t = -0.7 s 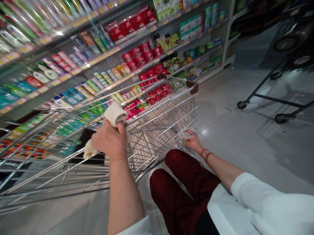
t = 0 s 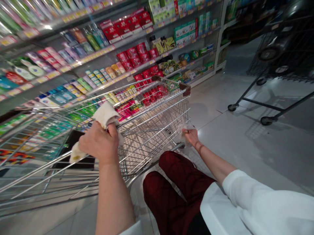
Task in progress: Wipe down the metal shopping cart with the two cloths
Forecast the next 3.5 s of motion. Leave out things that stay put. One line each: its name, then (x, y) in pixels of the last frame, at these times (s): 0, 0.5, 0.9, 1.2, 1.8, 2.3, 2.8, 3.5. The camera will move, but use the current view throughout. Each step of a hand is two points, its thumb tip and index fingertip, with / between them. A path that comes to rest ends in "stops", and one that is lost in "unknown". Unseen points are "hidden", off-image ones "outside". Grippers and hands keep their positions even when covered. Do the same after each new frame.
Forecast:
grey cloth: (185, 130) (189, 124) (191, 111) (188, 128) (151, 159) (190, 128) (161, 153) (187, 121)

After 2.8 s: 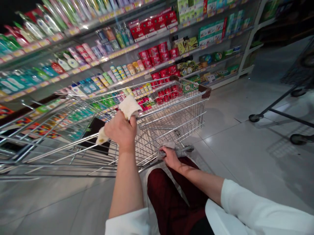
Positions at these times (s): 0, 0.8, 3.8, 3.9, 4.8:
grey cloth: (169, 151) (202, 124) hidden (175, 102) (166, 108)
right hand: (163, 155)/(160, 150) (198, 125)/(201, 120) unknown

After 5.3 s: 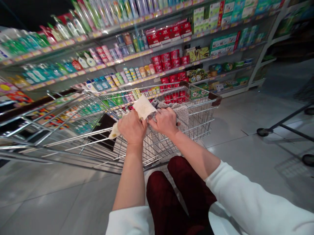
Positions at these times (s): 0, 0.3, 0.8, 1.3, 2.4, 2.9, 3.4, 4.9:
cream cloth: (142, 108) (134, 112) (89, 123) (88, 122) (74, 129) hidden hidden (108, 125)
grey cloth: (173, 112) (168, 111) (166, 111) (166, 111) (161, 121) (200, 106) (199, 106) (193, 108)
left hand: (145, 115)/(137, 116) (135, 118)/(128, 120) (93, 128)/(92, 132) (90, 125)/(88, 130) (80, 136)/(77, 135) unknown
right hand: (147, 117)/(153, 116) (147, 117)/(153, 117) (147, 117)/(153, 117) (149, 117)/(155, 118) (140, 121)/(148, 119) (191, 104)/(193, 108) (189, 103)/(191, 107) (183, 105)/(186, 108)

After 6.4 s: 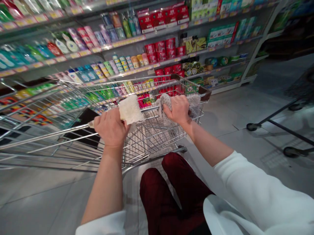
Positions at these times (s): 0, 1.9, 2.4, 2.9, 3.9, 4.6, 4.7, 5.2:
cream cloth: (129, 110) (90, 119) (80, 119) (69, 119) (114, 115) (94, 117) (92, 117) (75, 118)
grey cloth: (178, 105) (179, 105) (195, 98) (188, 102) (186, 104) (197, 100) (197, 99) (187, 103)
left hand: (130, 116)/(124, 116) (94, 125)/(86, 128) unknown
right hand: (163, 104)/(168, 106) (168, 104)/(173, 107) (194, 94)/(199, 100) (185, 98)/(185, 102) (178, 101)/(180, 104) (190, 97)/(194, 101) (191, 97)/(194, 101) (181, 98)/(184, 102)

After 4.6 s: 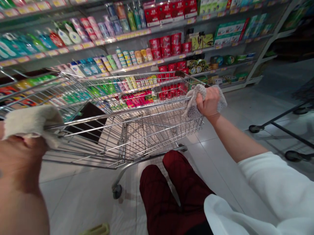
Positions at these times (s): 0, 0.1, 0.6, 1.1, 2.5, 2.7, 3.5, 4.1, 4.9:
cream cloth: (96, 110) (94, 110) (77, 111) (130, 103) hidden (62, 118) (132, 108) (59, 125) (57, 129)
grey cloth: (203, 98) (202, 97) (192, 101) (171, 109) (199, 96) (197, 96) (170, 108) (199, 99) (204, 104)
right hand: (196, 95)/(199, 99) (196, 94)/(199, 99) (187, 95)/(189, 100) (136, 109)/(143, 109) (201, 94)/(200, 97) (195, 94)/(195, 98) (139, 112)/(147, 110) (191, 99)/(192, 99) (196, 101)/(202, 102)

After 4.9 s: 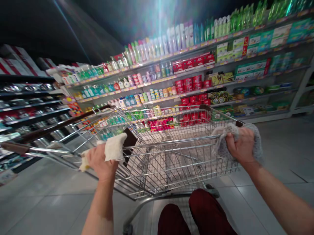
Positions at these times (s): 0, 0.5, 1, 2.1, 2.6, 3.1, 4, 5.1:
cream cloth: (113, 148) (114, 153) (120, 148) (162, 142) (160, 143) (154, 115) (148, 138) (153, 130)
grey cloth: (235, 139) (240, 143) (224, 140) (192, 145) (173, 134) (165, 144) (168, 132) (169, 130)
left hand: (115, 150)/(110, 153) (114, 151)/(112, 154) (122, 147)/(120, 152) (157, 149)/(153, 148) (151, 151)/(151, 150) (150, 117)/(149, 115) (150, 131)/(152, 130) (153, 123)/(153, 124)
right hand: (226, 135)/(233, 137) (232, 138)/(236, 140) (220, 137)/(227, 141) (175, 135)/(178, 136) (165, 130)/(163, 128) (164, 140)/(164, 139) (166, 126)/(163, 125) (164, 121)/(165, 123)

